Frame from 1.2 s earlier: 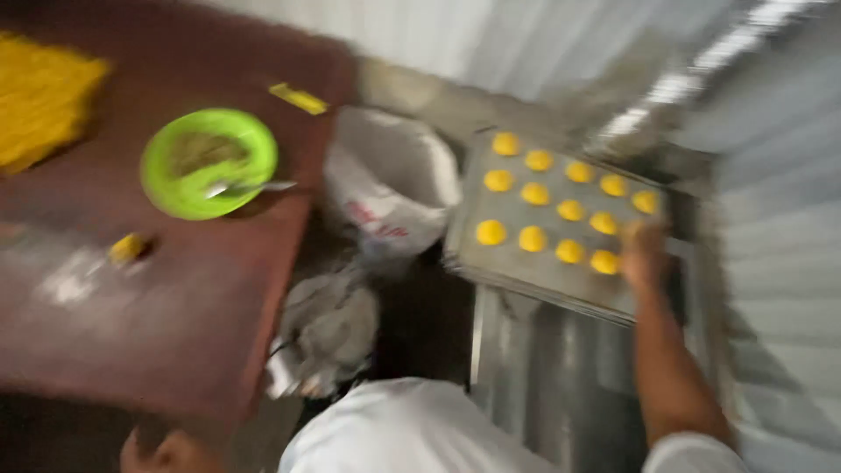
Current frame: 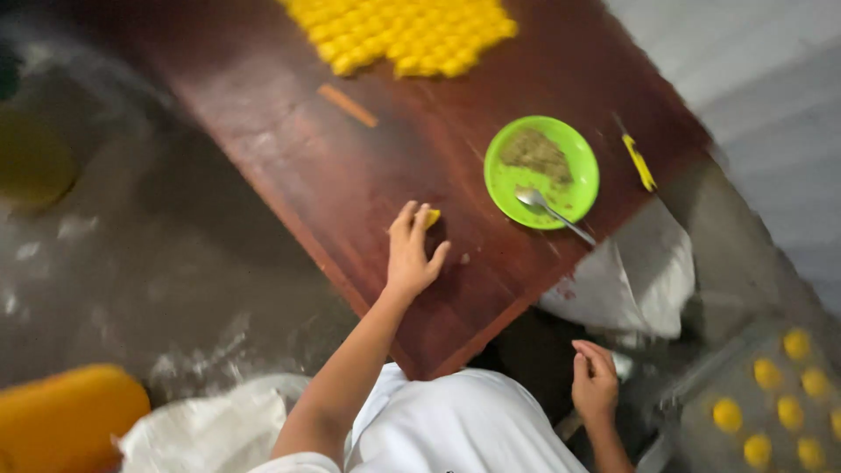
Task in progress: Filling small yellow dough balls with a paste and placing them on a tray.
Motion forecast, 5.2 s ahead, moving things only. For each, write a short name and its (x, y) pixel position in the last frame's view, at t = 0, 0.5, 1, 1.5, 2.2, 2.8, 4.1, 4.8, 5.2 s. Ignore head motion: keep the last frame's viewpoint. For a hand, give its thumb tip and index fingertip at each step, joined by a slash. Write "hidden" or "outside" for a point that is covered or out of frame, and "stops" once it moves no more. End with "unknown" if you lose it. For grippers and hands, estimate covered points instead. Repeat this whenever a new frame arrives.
yellow dough ball: (431, 218) (426, 258) (420, 283) (421, 287) hidden hidden (433, 284) (465, 281) (468, 287)
metal spoon: (552, 214) (552, 214) (552, 214) (552, 214) (552, 214) (547, 201) (538, 215) (501, 280) (518, 273)
left hand: (444, 245)/(425, 206) (434, 251)/(422, 232) (432, 288)/(420, 273) (427, 294)/(423, 286) (470, 255)/(458, 217) (462, 255)/(444, 219) (423, 282)/(414, 268) (423, 270)/(455, 265) (428, 270)/(460, 269)
right hand: (580, 357)/(577, 347) (587, 274)/(576, 264) (566, 304)/(558, 294) (570, 309)/(561, 299) (597, 289)/(588, 279) (567, 237)/(580, 211) (572, 228)/(549, 212) (543, 299)/(518, 286) (558, 291)/(533, 275)

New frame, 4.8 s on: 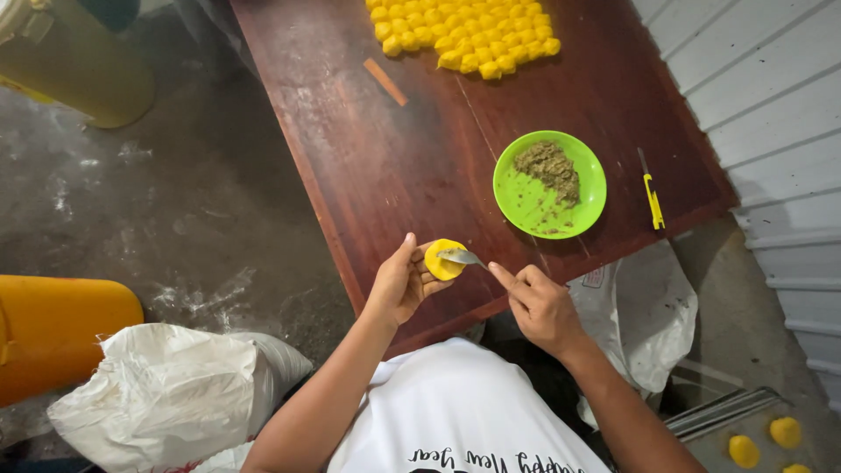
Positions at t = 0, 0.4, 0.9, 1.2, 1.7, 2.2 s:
yellow dough ball: (444, 259) (445, 265) (467, 266) (480, 278) (469, 289) (451, 293)
metal spoon: (476, 261) (496, 263) (556, 233) stops
left hand: (406, 236)/(439, 243) (411, 237)/(443, 247) (459, 300)/(455, 237) (474, 309)/(470, 246) (478, 305)/(467, 273) (447, 306)/(443, 293)
right hand: (511, 289)/(488, 268) (531, 291)/(509, 266) (514, 273)/(511, 242) (498, 286)/(499, 259) (480, 312)/(485, 284) (459, 308)/(455, 292)

